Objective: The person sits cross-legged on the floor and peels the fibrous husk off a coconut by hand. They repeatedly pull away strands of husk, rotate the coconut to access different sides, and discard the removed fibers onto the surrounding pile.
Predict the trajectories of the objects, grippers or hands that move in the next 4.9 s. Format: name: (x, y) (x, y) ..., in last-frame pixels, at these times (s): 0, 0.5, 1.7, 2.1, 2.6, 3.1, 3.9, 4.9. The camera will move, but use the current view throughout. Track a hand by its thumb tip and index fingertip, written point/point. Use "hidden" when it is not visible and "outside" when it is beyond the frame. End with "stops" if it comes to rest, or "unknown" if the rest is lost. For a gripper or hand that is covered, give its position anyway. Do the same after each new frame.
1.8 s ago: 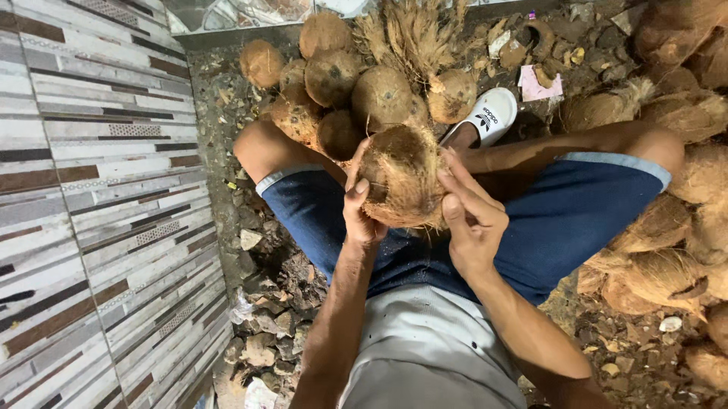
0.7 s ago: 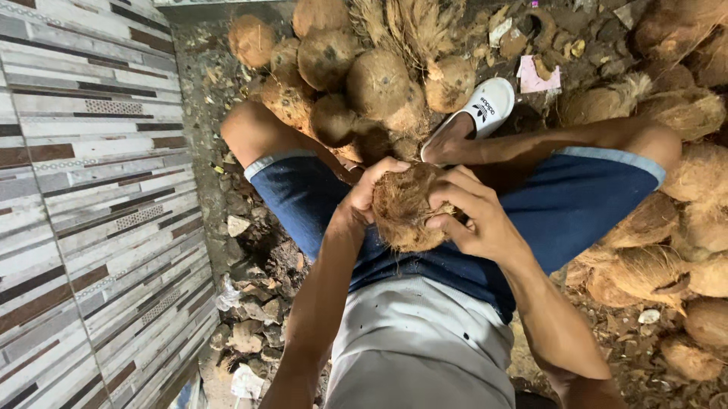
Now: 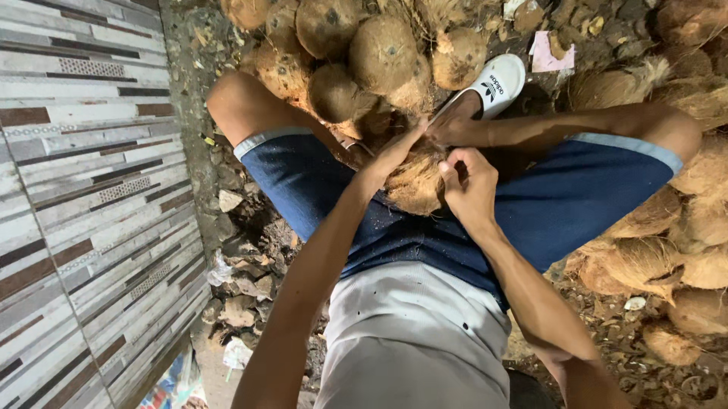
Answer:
fibrous brown coconut: (416, 182) (419, 177) (418, 178) (419, 176) (418, 175) (421, 174) (424, 176) (421, 162)
left hand: (431, 121)/(430, 131) (447, 191)/(437, 135) (426, 140)/(432, 135) (424, 137)/(430, 135) (436, 150)/(435, 135) (437, 146)/(435, 136) (451, 156)/(451, 149) (405, 127)/(392, 110)
right hand: (444, 168)/(449, 169) (438, 165)/(446, 164) (430, 177)/(437, 157) (432, 169)/(434, 164) (439, 163)/(435, 164) (433, 174)/(430, 167) (446, 186)/(445, 200) (434, 221)/(436, 230)

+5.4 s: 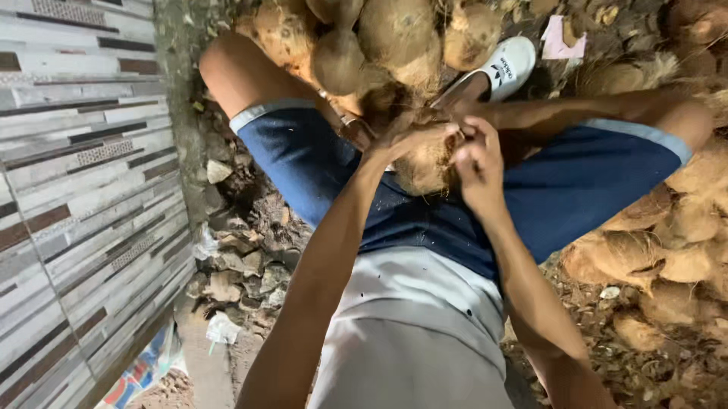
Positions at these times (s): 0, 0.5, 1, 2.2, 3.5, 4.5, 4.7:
fibrous brown coconut: (425, 157) (427, 153) (432, 167) (451, 103) (430, 147) (449, 165) (463, 138)
strip of coconut husk: (456, 145) (457, 63) outside hidden hidden hidden hidden
left hand: (448, 146)/(435, 128) (451, 146)/(445, 123) (442, 170)/(439, 141) (461, 108)/(449, 38) (388, 124)/(391, 114) (432, 133)/(438, 126) (429, 127)/(427, 107)
right hand: (463, 157)/(458, 167) (453, 74)/(459, 58) outside (437, 155)/(476, 67) (500, 185)/(496, 129) (513, 206)/(493, 143) (469, 207)/(525, 109)

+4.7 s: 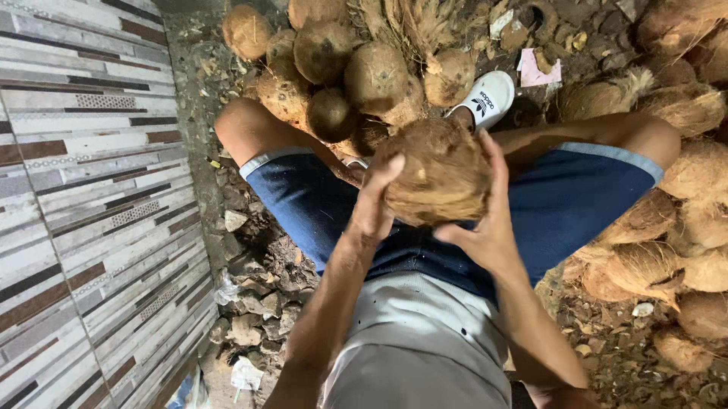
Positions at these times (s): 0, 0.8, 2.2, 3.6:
fibrous brown coconut: (436, 172) (427, 200) (425, 218) (422, 204)
left hand: (404, 165)/(408, 145) (421, 185)/(399, 155) (412, 186)/(417, 180) (414, 162)/(428, 166)
right hand: (440, 234)/(483, 143) (469, 187)/(472, 184) (479, 205)/(456, 236) (487, 162)/(462, 207)

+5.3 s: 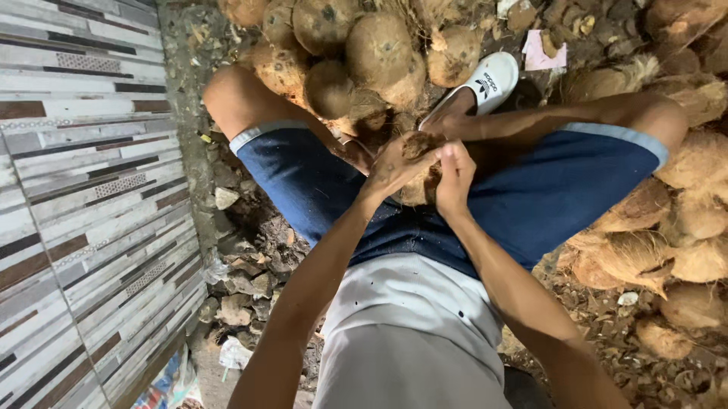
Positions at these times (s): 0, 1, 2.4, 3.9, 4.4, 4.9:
fibrous brown coconut: (417, 170) (408, 169) (404, 166) (416, 161) (419, 172) (427, 151)
strip of coconut husk: hidden (429, 136) (426, 120) outside hidden hidden
left hand: (436, 155)/(432, 142) (411, 130)/(411, 138) (407, 147)/(402, 138) (421, 163)/(416, 146) (428, 171)/(426, 148) (430, 154)/(428, 104)
right hand: (446, 151)/(437, 165) (462, 129)/(460, 165) (430, 111)/(424, 125) (406, 26)/outside (412, 43)/outside (425, 195)/(453, 105)

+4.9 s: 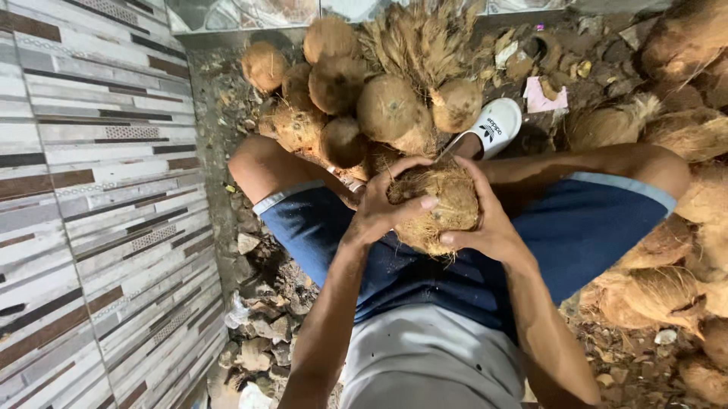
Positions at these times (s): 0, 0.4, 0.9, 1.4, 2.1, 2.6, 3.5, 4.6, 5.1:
fibrous brown coconut: (436, 207) (445, 194) (430, 207) (425, 213) (430, 224) (430, 223) (441, 209) (450, 250) (456, 217)
left hand: (438, 212)/(433, 165) (456, 251)/(398, 158) (437, 228)/(401, 165) (442, 229)/(398, 172) (450, 244)/(408, 191) (453, 244)/(410, 189) (429, 237)/(411, 174) (435, 263)/(438, 200) (399, 264)/(398, 172)
right hand: (437, 248)/(457, 161) (450, 233)/(508, 168) (460, 245)/(482, 185) (467, 205)/(466, 191) (475, 178)/(462, 198) (462, 168)/(470, 214) (505, 229)/(493, 193) (475, 257)/(486, 259) (503, 210)/(499, 202)

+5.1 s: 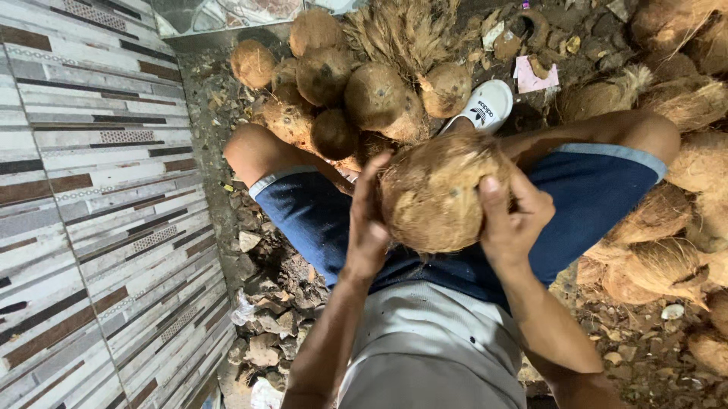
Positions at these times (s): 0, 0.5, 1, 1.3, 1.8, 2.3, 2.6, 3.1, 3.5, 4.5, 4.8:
fibrous brown coconut: (441, 193) (433, 202) (421, 186) (415, 185) (414, 189) (406, 197) (411, 195) (412, 193) (415, 191) (378, 183) (365, 179)
small tuft of husk fibers: hidden hidden hidden hidden hidden hidden hidden hidden hidden (615, 80) (460, 93)
left hand: (384, 240)/(384, 153) (406, 188)/(405, 166) (368, 200)/(385, 160) (384, 187)/(388, 152) (393, 185)/(382, 161) (355, 166)/(383, 155) (402, 175)/(391, 157) (389, 171)/(391, 161) (395, 167)/(391, 150) (329, 177)/(366, 160) (312, 169)/(343, 159)
right hand: (488, 184)/(485, 177) (474, 188)/(471, 155) (470, 182)/(457, 199) (449, 196)/(448, 222) (460, 190)/(441, 217) (450, 191)/(448, 224) (457, 203)/(442, 223) (472, 203)/(445, 218) (458, 209)/(452, 231) (608, 100)/(575, 163) (467, 99)/(469, 121)

